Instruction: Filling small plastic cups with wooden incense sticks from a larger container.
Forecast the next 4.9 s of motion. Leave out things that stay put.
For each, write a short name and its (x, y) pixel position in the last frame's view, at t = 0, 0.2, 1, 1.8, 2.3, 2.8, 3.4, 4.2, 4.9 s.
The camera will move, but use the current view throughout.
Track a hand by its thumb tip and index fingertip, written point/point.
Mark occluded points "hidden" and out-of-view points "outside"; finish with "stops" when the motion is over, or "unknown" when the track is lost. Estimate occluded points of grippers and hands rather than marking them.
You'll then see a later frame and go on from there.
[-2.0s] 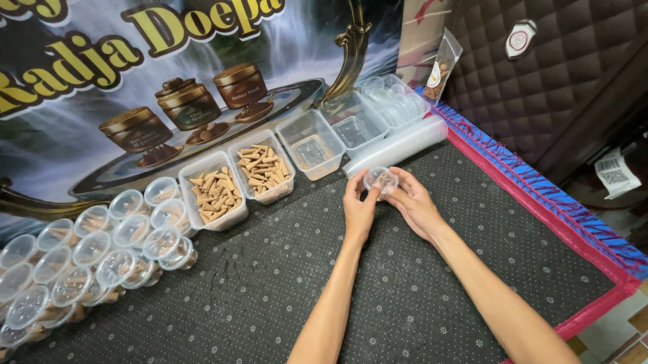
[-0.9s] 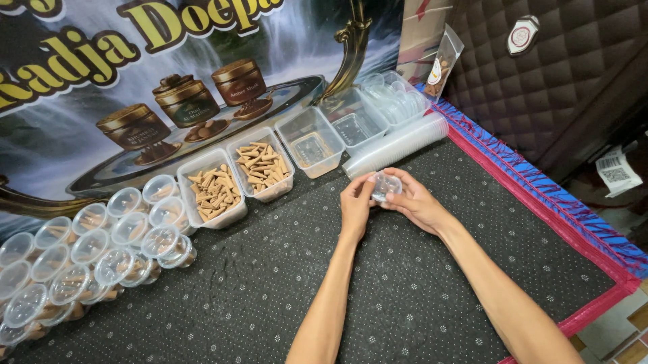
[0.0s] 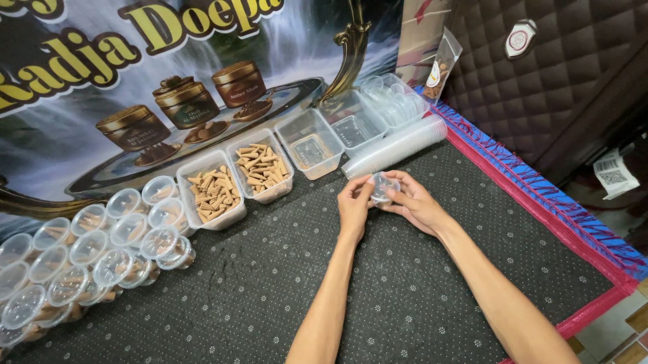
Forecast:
left hand: (375, 180)/(373, 173) (377, 182)/(379, 176) (374, 181)/(374, 177) (372, 180)/(371, 176) (385, 189)/(378, 171) (372, 178)/(372, 176) (375, 179)/(372, 175) (373, 180)/(370, 174) (379, 185)/(371, 168)

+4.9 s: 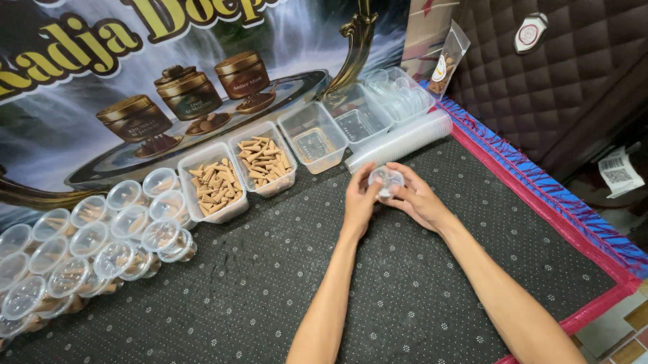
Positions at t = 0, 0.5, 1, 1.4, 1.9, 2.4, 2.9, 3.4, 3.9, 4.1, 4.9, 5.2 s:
left hand: (382, 180)/(374, 163) (374, 174)/(378, 173) (379, 175)/(372, 169) (379, 175)/(382, 172) (377, 176)/(372, 168) (383, 180)/(384, 172) (377, 174)/(373, 171) (385, 179)/(382, 168) (373, 173)/(375, 174) (375, 173)/(380, 176) (375, 174)/(381, 177) (387, 182)/(375, 163)
right hand: (389, 188)/(387, 164) (388, 195)/(385, 168) (391, 186)/(387, 165) (387, 201)/(386, 169) (390, 185)/(390, 168) (384, 201)/(385, 170) (391, 184)/(388, 169) (387, 193)/(387, 167) (390, 190)/(388, 170) (385, 199)/(383, 171) (385, 201)/(382, 171) (387, 194)/(388, 167)

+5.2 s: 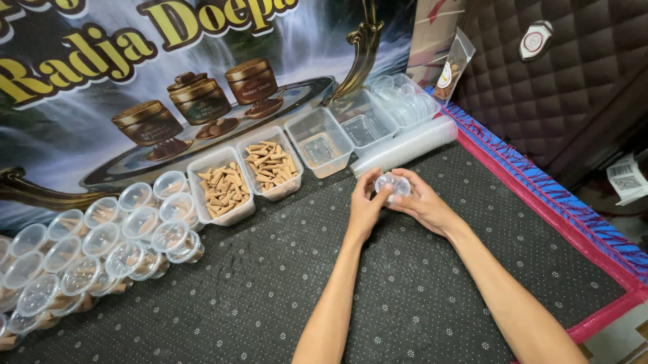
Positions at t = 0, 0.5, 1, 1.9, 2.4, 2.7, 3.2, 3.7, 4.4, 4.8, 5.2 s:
small clear lidded cup of incense cones: (392, 188) (393, 193) (389, 188) (348, 205) (134, 264) outside outside outside outside stops
left hand: (392, 186)/(379, 167) (381, 179)/(385, 179) (378, 178)/(374, 175) (354, 210)/(340, 182) (151, 266)/(131, 236) (17, 328)/outside (10, 329)/outside (11, 315)/outside (104, 274)/(103, 273) (323, 203)/(321, 193) (373, 177)/(356, 159)
right hand: (391, 199)/(393, 172) (392, 201)/(390, 177) (394, 192)/(392, 173) (352, 213)/(350, 183) (163, 262)/(160, 231) (37, 322)/(38, 291) (12, 357)/(13, 334) (10, 360)/(12, 323) (136, 278)/(128, 279) (323, 200)/(315, 193) (380, 177)/(380, 161)

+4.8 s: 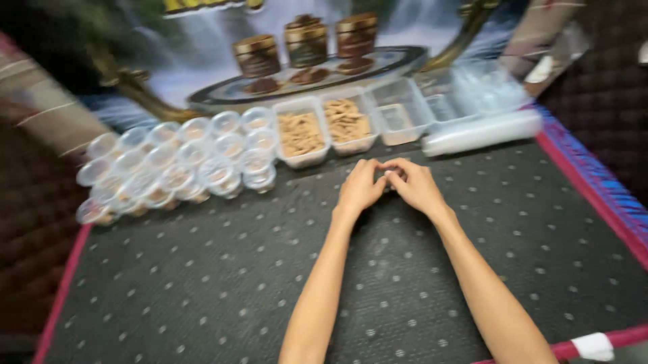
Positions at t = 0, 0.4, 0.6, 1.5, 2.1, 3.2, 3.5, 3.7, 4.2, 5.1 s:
small clear open plastic cup: hidden hidden (431, 148) (414, 158) (342, 178) stops
left hand: (386, 179)/(383, 169) (443, 158)/(427, 139) (439, 157)/(420, 139) (418, 169)/(399, 150) (346, 195)/(330, 176) (342, 194)/(325, 167) (341, 195)/(324, 168) (342, 195)/(325, 169) (343, 196)/(327, 168) (331, 192)/(314, 176)
right hand: (390, 174)/(382, 167) (450, 159)/(450, 144) (444, 162)/(447, 142) (445, 161)/(453, 140) (391, 148)/(389, 138) (331, 153)/(336, 159) (344, 153)/(339, 149) (346, 150)/(339, 146) (336, 181)/(333, 181) (341, 146)/(340, 146)

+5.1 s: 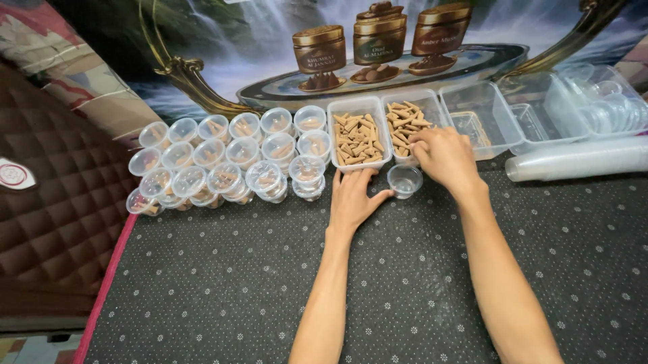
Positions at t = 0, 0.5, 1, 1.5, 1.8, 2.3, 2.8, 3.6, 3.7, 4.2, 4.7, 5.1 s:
tan incense cone: hidden hidden hidden (413, 169) (398, 179) stops
tan incense cone: hidden hidden hidden hidden hidden hidden hidden hidden hidden (412, 157) (405, 182) (405, 182)
left hand: (392, 194)/(377, 174) (392, 197)/(377, 173) (393, 197)/(377, 175) (406, 206)/(388, 165) (408, 203)/(390, 165) stops
right hand: (415, 146)/(412, 146) (399, 145)/(401, 156) (395, 144)/(398, 147) (422, 168)/(420, 167) (404, 176)/(404, 176) (401, 177)/(399, 177) (424, 154)/(420, 151) (426, 120)/(423, 124) (427, 120)/(423, 124) (415, 152)/(413, 151) (411, 179)/(411, 176) (412, 179)/(412, 177)

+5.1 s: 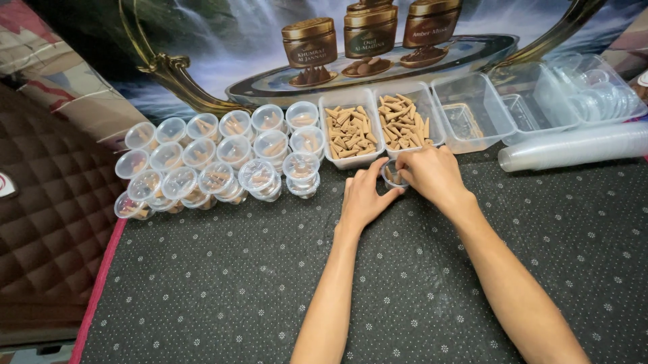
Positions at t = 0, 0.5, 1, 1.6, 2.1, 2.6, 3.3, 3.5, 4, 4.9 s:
small clear open plastic cup: (396, 175) (398, 175) (399, 175) (396, 175) (397, 173) (406, 179) (598, 182) stops
tan incense cone: hidden hidden hidden (402, 174) (401, 177) (409, 182) (600, 182) (597, 180) (592, 176) (591, 177)
left hand: (401, 194)/(387, 160) (400, 193)/(386, 160) (401, 194)/(387, 160) (402, 193)/(388, 159) (401, 193)/(388, 160) (410, 198)/(397, 165) (603, 201)/(583, 166) (597, 200)/(578, 165) stops
right hand: (405, 172)/(405, 170) (416, 138)/(414, 133) (398, 118)/(397, 113) (409, 176)/(407, 172) (408, 183)/(407, 180) (415, 187)/(413, 187) (617, 167)/(609, 160) (621, 140)/(616, 134) (614, 100)/(609, 94) (608, 105)/(603, 103)

